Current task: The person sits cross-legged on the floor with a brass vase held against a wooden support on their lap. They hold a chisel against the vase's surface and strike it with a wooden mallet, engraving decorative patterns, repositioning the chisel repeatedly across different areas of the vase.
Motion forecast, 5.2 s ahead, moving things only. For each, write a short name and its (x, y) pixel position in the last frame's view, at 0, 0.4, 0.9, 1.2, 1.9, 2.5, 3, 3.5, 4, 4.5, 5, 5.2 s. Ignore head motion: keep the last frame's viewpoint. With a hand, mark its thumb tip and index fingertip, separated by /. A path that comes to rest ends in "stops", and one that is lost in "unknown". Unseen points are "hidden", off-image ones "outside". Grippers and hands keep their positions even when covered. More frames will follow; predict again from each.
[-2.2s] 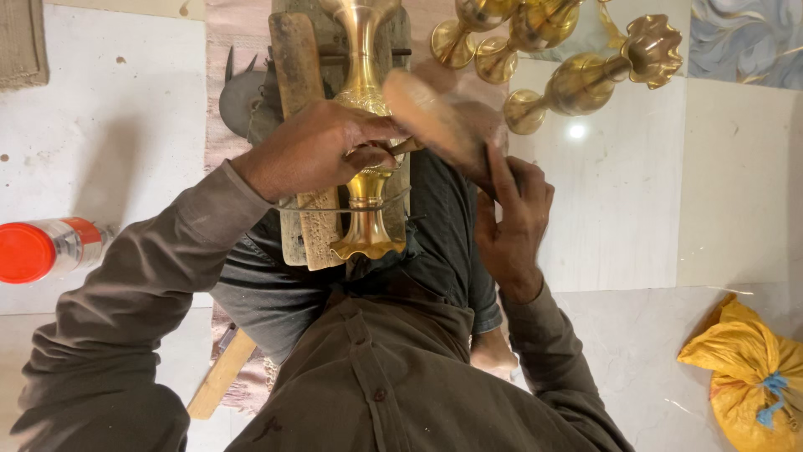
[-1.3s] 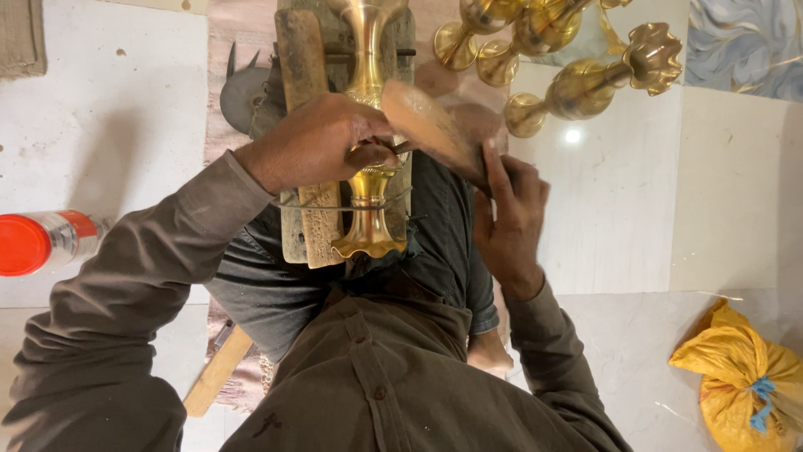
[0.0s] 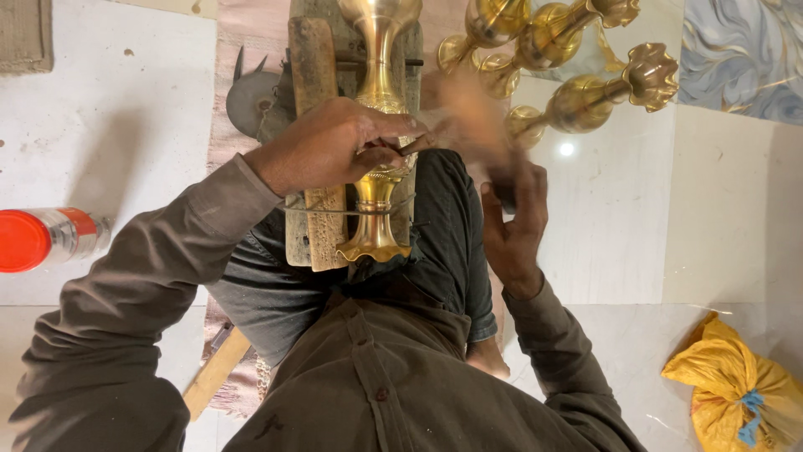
flat wooden mallet: (482, 133) (455, 129) (450, 126) (465, 108) (459, 117) (494, 99) (486, 86) (435, 96) (433, 98) (432, 82) (423, 70) (420, 75)
small metal chisel: (414, 146) (410, 144) (407, 143) (407, 137) (405, 136) (403, 131) (401, 126) (399, 128) (396, 125) (393, 123) stops
left hand: (401, 164)/(427, 129) (400, 160)/(425, 129) (397, 157)/(419, 128) (396, 157)/(420, 125) (390, 154)/(417, 119) (395, 155)/(413, 113) (391, 148)/(408, 104) (389, 148)/(397, 124) (389, 149)/(400, 106) (391, 146)/(403, 106) (387, 149)/(393, 99) (387, 148)/(392, 99)
right hand: (491, 186)/(519, 143) (489, 184)/(503, 147) (489, 182)/(491, 144) (498, 179)/(508, 139) (504, 175)/(512, 129) (498, 160)/(503, 118) (500, 153)/(508, 96) (505, 145)/(491, 94) (506, 136)/(489, 87) (507, 130)/(493, 77) (492, 125)/(492, 65) (500, 122)/(486, 65)

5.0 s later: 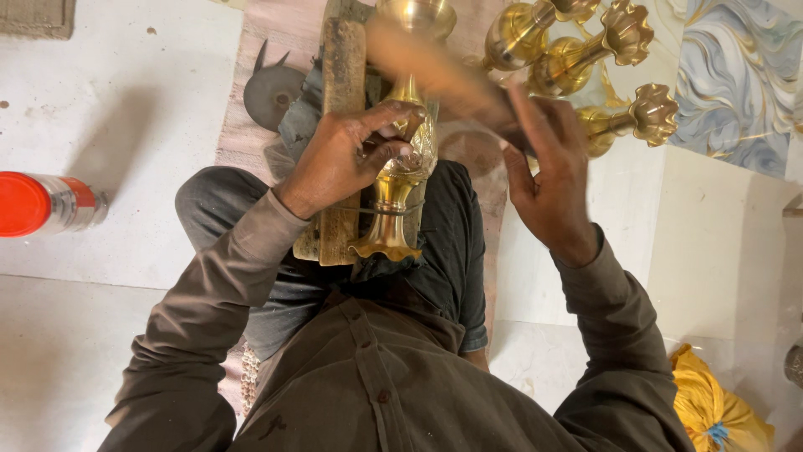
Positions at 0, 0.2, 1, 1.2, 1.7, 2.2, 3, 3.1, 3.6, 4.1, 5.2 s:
flat wooden mallet: (452, 83) (447, 87) (448, 72) (503, 65) (433, 98) (432, 91) (403, 63) (425, 93) (415, 96) (414, 100) (374, 79)
small metal chisel: (410, 128) (408, 128) (403, 128) (402, 126) (396, 130) (388, 127) (378, 126) (376, 129) (374, 133) (371, 137) (366, 138)
left hand: (404, 154)/(417, 107) (403, 153)/(415, 107) (402, 152)/(409, 108) (402, 150)/(409, 105) (401, 147)/(398, 106) (400, 146)/(390, 110) (396, 148)/(379, 111) (395, 148)/(375, 111) (393, 147)/(376, 120) (392, 148)/(377, 127) (385, 156)/(368, 128)
right hand: (509, 142)/(519, 86) (517, 140)/(512, 85) (509, 136)/(505, 82) (515, 132)/(517, 69) (523, 123)/(481, 83) (525, 114)/(475, 67) (502, 113)/(467, 59) (501, 122)/(456, 71) (498, 106)/(441, 74) (499, 105)/(438, 74) (497, 105)/(439, 65)

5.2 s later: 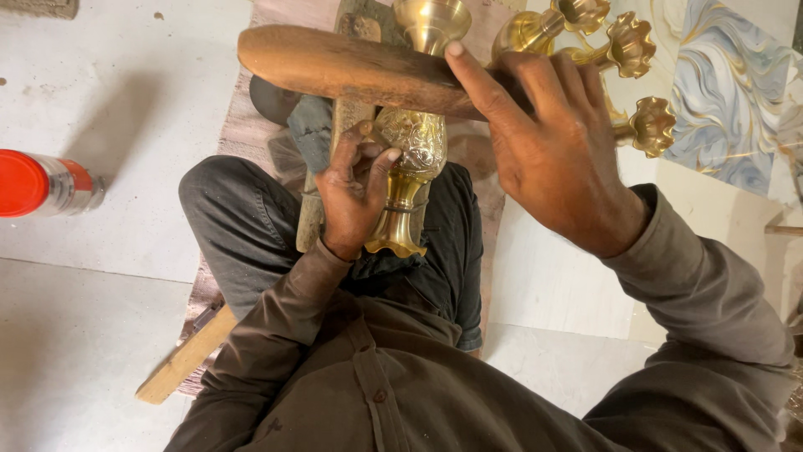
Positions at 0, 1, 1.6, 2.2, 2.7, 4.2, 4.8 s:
flat wooden mallet: (391, 77) (439, 113) (463, 146) (438, 136) (468, 131) (482, 119) (484, 136)
small metal chisel: (374, 136) (356, 138) (395, 135) (383, 143) (413, 137) (411, 136) (419, 137)
left hand: (392, 154)/(376, 126) (376, 139)/(361, 111) (399, 152)/(394, 113) (401, 154)/(403, 133) (406, 155)/(417, 119) (401, 155)/(413, 119) (408, 157)/(427, 120)
right hand: (509, 109)/(457, 66) (520, 163)/(502, 107) (502, 198)/(497, 156) (515, 180)/(488, 140) (518, 203)/(513, 154) (523, 192)/(532, 139) (520, 206)/(527, 154)

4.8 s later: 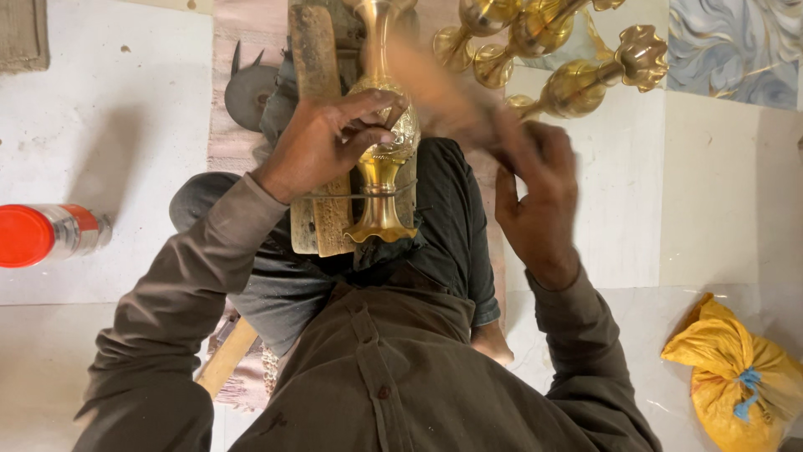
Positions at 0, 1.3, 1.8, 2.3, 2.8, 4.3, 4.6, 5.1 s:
flat wooden mallet: (457, 103) (448, 128) (440, 115) (453, 135) (451, 135) (534, 146) (456, 144) (465, 158)
small metal chisel: (393, 117) (398, 129) (398, 131) (404, 144) (405, 137) (415, 145) (410, 148) (420, 157)
left hand: (386, 139)/(397, 98) (388, 145)/(407, 111) (388, 148)/(407, 117) (395, 161)/(414, 141) (393, 157)/(418, 124) (399, 157)/(425, 132) (397, 158)/(427, 142) (402, 162)/(439, 153)
right hand: (509, 168)/(502, 112) (502, 180)/(492, 134) (496, 167)/(489, 127) (488, 190)/(494, 154) (477, 194)/(483, 148) (493, 190)/(536, 161) (475, 202)/(485, 169) (468, 213)/(493, 180)

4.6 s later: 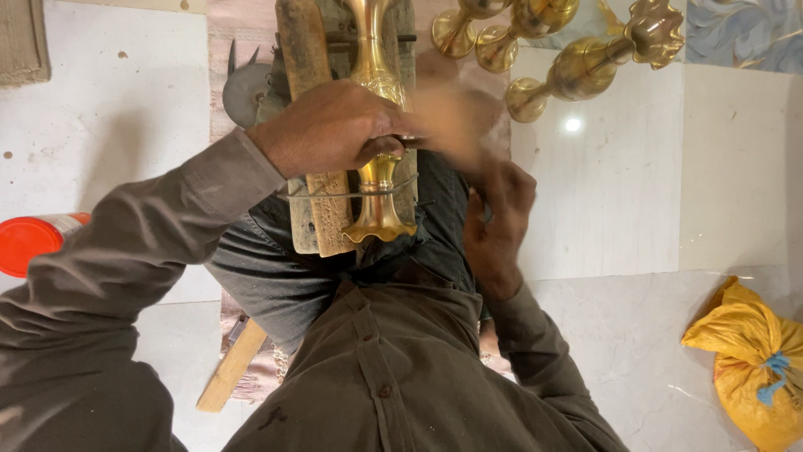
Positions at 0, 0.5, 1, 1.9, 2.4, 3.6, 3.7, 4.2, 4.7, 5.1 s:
flat wooden mallet: (457, 136) (468, 148) (465, 149) (442, 167) (498, 150) (504, 184) (479, 181) (476, 175) (487, 184) (473, 181)
small metal chisel: (409, 142) (419, 151) (377, 65) (434, 127) (436, 127) (440, 147) (442, 145) (440, 146) (439, 156) (437, 159)
left hand: (396, 153)/(427, 134) (401, 157)/(439, 146) (381, 85)/(383, 45) (412, 145)/(446, 105) (417, 144)/(453, 105) (405, 146)/(447, 136) (414, 147)/(453, 132) (408, 149)/(445, 135) (410, 154)/(445, 148) (409, 157)/(443, 146)
right hand: (479, 194)/(488, 161) (473, 205)/(497, 170) (455, 202)/(481, 159) (445, 217)/(464, 168) (477, 199)/(510, 155) (467, 219)/(502, 193) (455, 220)/(476, 195) (453, 228)/(484, 194) (455, 223)/(487, 201) (453, 225)/(485, 193)

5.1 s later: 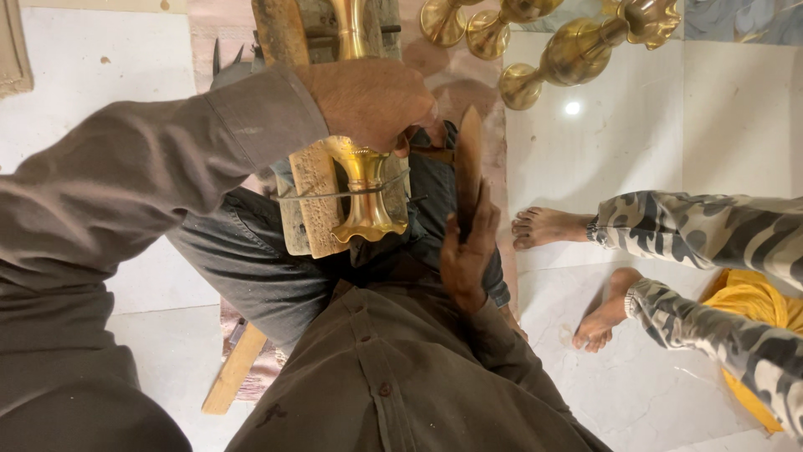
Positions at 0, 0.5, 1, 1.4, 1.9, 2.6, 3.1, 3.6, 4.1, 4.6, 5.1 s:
flat wooden mallet: (468, 173) (485, 186) (510, 204) (444, 172) (448, 164) (512, 144) (468, 145) (502, 170) (540, 183) (531, 192) (491, 191)
small metal chisel: (429, 153) (428, 159) (424, 162) (423, 127) (413, 121) (426, 129) (422, 132) (427, 138) (427, 142) (427, 151) (425, 151)
left hand: (400, 152)/(435, 139) (400, 150)/(433, 151) (389, 154)/(424, 152) (409, 142)/(439, 122) (400, 137)/(427, 102) (405, 143)/(441, 114) (395, 140)/(436, 116) (406, 141)/(445, 126) (404, 145)/(443, 130) (400, 152)/(437, 139) (401, 155)/(442, 138)
right hand: (449, 219)/(480, 185) (455, 215)/(488, 194) (467, 222)/(511, 203) (439, 221)/(459, 179) (464, 207)/(473, 159) (468, 197)/(502, 163) (464, 200)/(491, 161) (469, 202)/(498, 176) (476, 206)/(510, 188) (470, 220)/(511, 198) (460, 220)/(487, 195)

